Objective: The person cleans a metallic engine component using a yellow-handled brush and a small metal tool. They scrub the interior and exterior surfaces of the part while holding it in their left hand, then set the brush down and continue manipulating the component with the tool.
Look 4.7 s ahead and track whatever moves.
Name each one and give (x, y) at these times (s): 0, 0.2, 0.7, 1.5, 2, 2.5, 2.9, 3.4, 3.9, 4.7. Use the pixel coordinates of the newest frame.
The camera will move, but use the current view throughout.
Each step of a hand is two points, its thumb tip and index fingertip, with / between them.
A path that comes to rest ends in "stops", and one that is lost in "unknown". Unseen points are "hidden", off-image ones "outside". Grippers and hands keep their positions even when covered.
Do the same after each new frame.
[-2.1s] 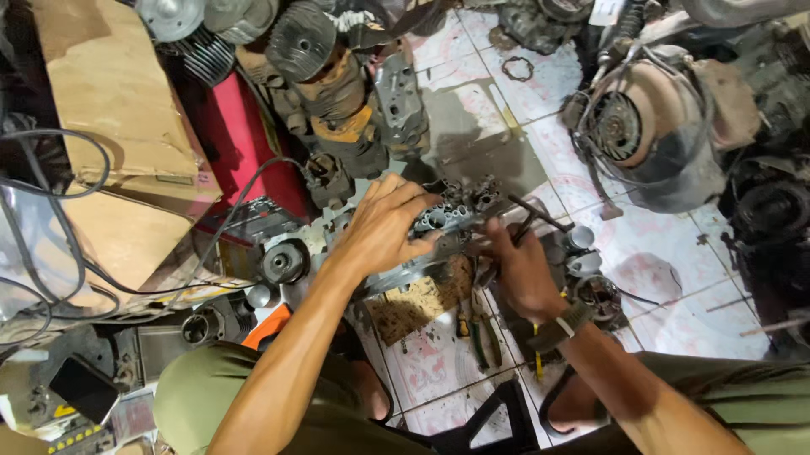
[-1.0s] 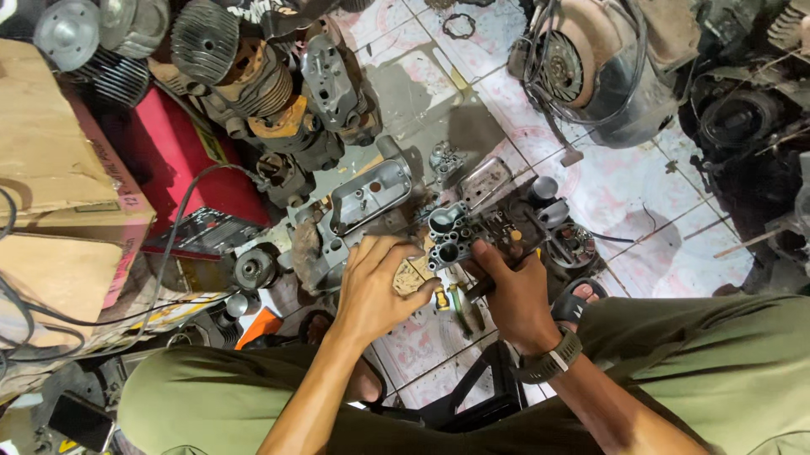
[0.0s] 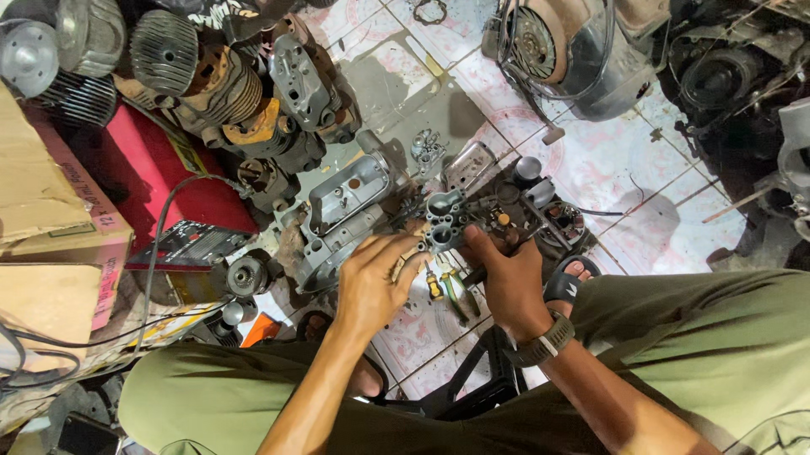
metal carburetor body: (445, 220) (464, 209) (571, 163) (568, 158) (513, 189) (470, 232) (474, 245) (501, 234) (566, 182) (560, 178)
black T-handle wrench: (504, 257) (525, 228) (641, 114) outside outside (593, 118) (571, 173) (622, 134) (665, 25) outside
left hand: (424, 258)/(421, 245) (413, 241)/(415, 223) (481, 201)/(475, 198) (471, 207)/(466, 207) (457, 175)/(464, 168) (459, 233)/(478, 230) (470, 229)/(464, 233) (510, 216)/(495, 220) (507, 170)/(505, 171) (485, 191)/(485, 188)
right hand: (463, 220)/(482, 232) (470, 206)/(480, 225) (599, 167)/(606, 196) (591, 166)/(604, 186) (525, 194)/(540, 206) (476, 237)/(504, 236) (480, 250)/(512, 247) (504, 236)/(532, 236) (576, 181)/(596, 197) (580, 189)/(598, 198)

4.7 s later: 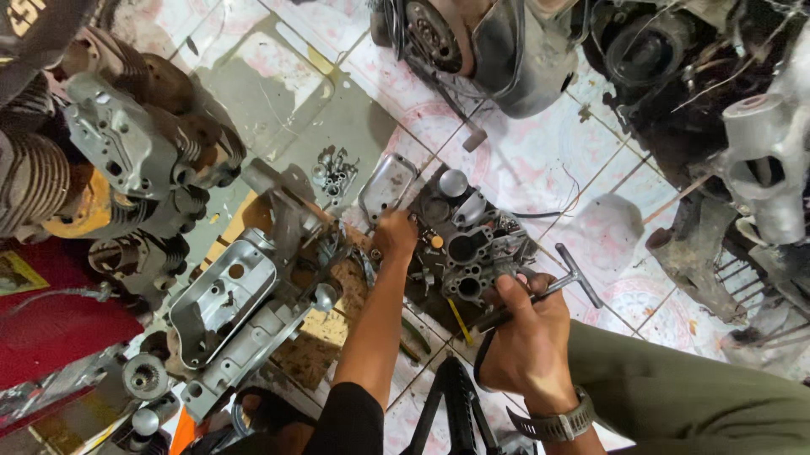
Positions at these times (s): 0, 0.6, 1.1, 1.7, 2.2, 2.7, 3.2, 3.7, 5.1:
metal carburetor body: (481, 262) (425, 333) outside (281, 435) (287, 419) (298, 411) (289, 408) (291, 404) (278, 431)
black T-handle wrench: (547, 292) (520, 331) (399, 322) (397, 309) (397, 312) (400, 302) (408, 324) stops
left hand: (408, 221)/(408, 215) outside/(390, 276) outside/(230, 430) outside/(252, 390) (316, 438)/(267, 374) (323, 431)/(277, 365) (316, 428)/(271, 362) (321, 423)/(279, 357) (312, 448)/(263, 384)
right hand: (507, 280)/(530, 287) (450, 343)/(464, 336) (404, 337)/(412, 327) (413, 329)/(419, 330) (394, 346)/(388, 333) (412, 346)/(413, 317) (417, 291)/(434, 281) (409, 287)/(417, 273) (450, 317)/(456, 314)

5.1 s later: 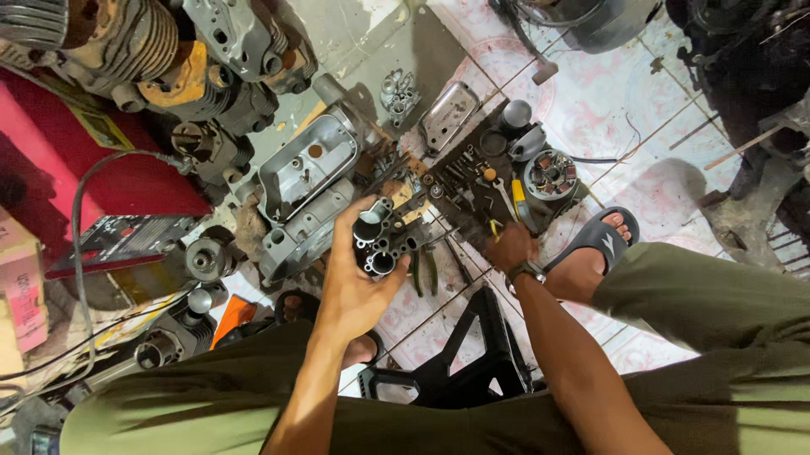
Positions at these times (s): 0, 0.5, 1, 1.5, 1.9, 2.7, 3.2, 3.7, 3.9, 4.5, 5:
metal carburetor body: (381, 240) (370, 245) (344, 256) (343, 255) (348, 249) (384, 247) (380, 258) (380, 257) (385, 259) (365, 258) (377, 264)
yellow-handled screwdriver: hidden hidden hidden hidden (454, 271) (460, 296) (454, 299) (458, 278) (471, 268) (478, 263) (479, 282)
left hand: (407, 261)/(374, 196) (392, 266)/(359, 198) (367, 277)/(328, 209) (364, 280)/(314, 206) (373, 270)/(316, 211) (451, 284)/(383, 226) (443, 286)/(364, 225) (428, 289)/(350, 220) (445, 295)/(361, 224) (424, 280)/(349, 224) (419, 287)/(354, 227)
right hand: (498, 240)/(504, 237) (416, 255)/(428, 249) (380, 267)/(393, 256) (394, 244)/(409, 225) (461, 244)/(452, 229) (453, 293)/(455, 276) (432, 290)/(432, 270) (442, 282)/(438, 258) (450, 268)/(449, 249) (471, 258)/(474, 229) (468, 286)/(472, 269)

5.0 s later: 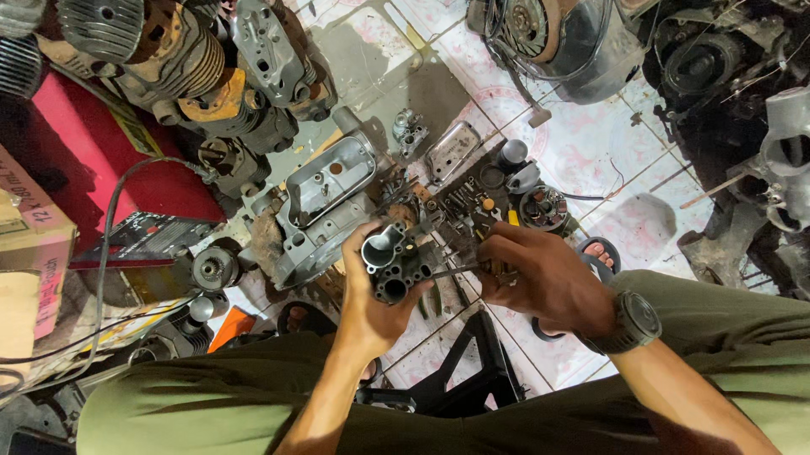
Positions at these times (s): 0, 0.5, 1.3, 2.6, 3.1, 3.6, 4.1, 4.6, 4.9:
metal carburetor body: (395, 259) (402, 264) (406, 258) (397, 250) (379, 254) (372, 249) (378, 245) stops
yellow-handled screwdriver: (487, 267) (486, 281) (494, 276) (456, 258) (422, 277) (403, 279) stops
left hand: (430, 282)/(377, 225) (432, 289)/(389, 229) (431, 281)/(392, 226) (362, 245)/(392, 233) (336, 235)/(380, 217) (335, 231)/(389, 220) (340, 233)/(385, 216) (335, 233)/(396, 228) (335, 232)/(404, 228)
right hand: (474, 280)/(478, 265) (469, 291)/(472, 287) (480, 294)/(478, 279) (452, 271)/(456, 242) (417, 296)/(427, 257) (401, 292)/(396, 257) (408, 292)/(402, 259) (405, 303)/(403, 237) (397, 320)/(404, 237)

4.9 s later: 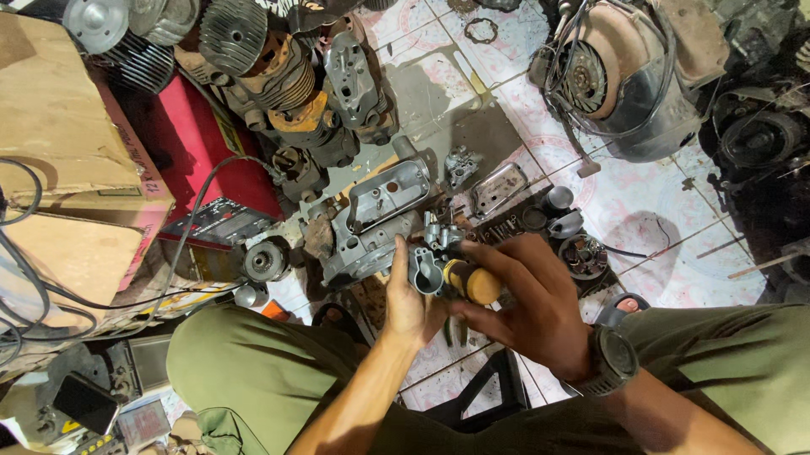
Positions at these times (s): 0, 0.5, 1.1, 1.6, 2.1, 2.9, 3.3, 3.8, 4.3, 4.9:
yellow-handled screwdriver: (468, 278) (478, 277) (479, 274) (484, 273) (468, 270) (472, 270) (468, 268) stops
right hand: (453, 314)/(470, 244) (464, 289)/(466, 257) (463, 280)/(466, 254) (470, 288)/(488, 250) (468, 291)/(462, 262) (470, 291)/(468, 250) (468, 287)/(465, 255) (474, 284)/(463, 255) (474, 281)/(460, 252) (482, 278)/(461, 252)

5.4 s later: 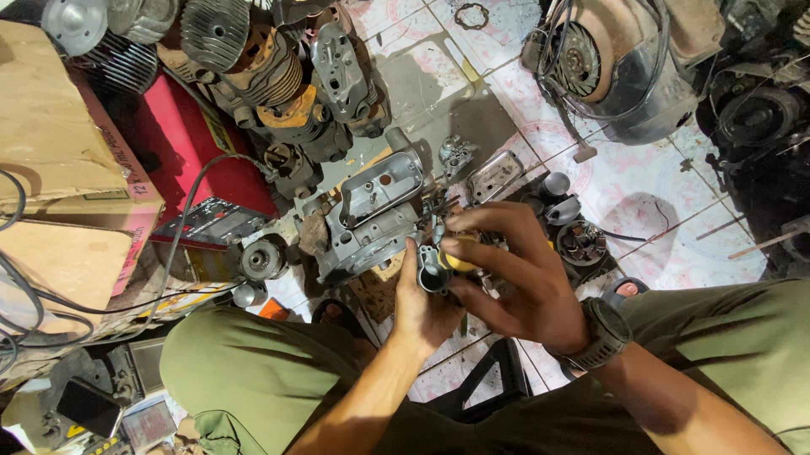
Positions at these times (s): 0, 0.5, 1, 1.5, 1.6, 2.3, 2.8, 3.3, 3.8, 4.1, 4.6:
right hand: (453, 279)/(443, 243) (457, 271)/(447, 245) (459, 274)/(437, 252) (450, 280)/(439, 238) (453, 272)/(446, 244) (456, 270)/(446, 243) (467, 264)/(442, 237) (458, 267)/(446, 247) (469, 263)/(435, 241) (466, 261)/(439, 238) (459, 271)/(444, 249)

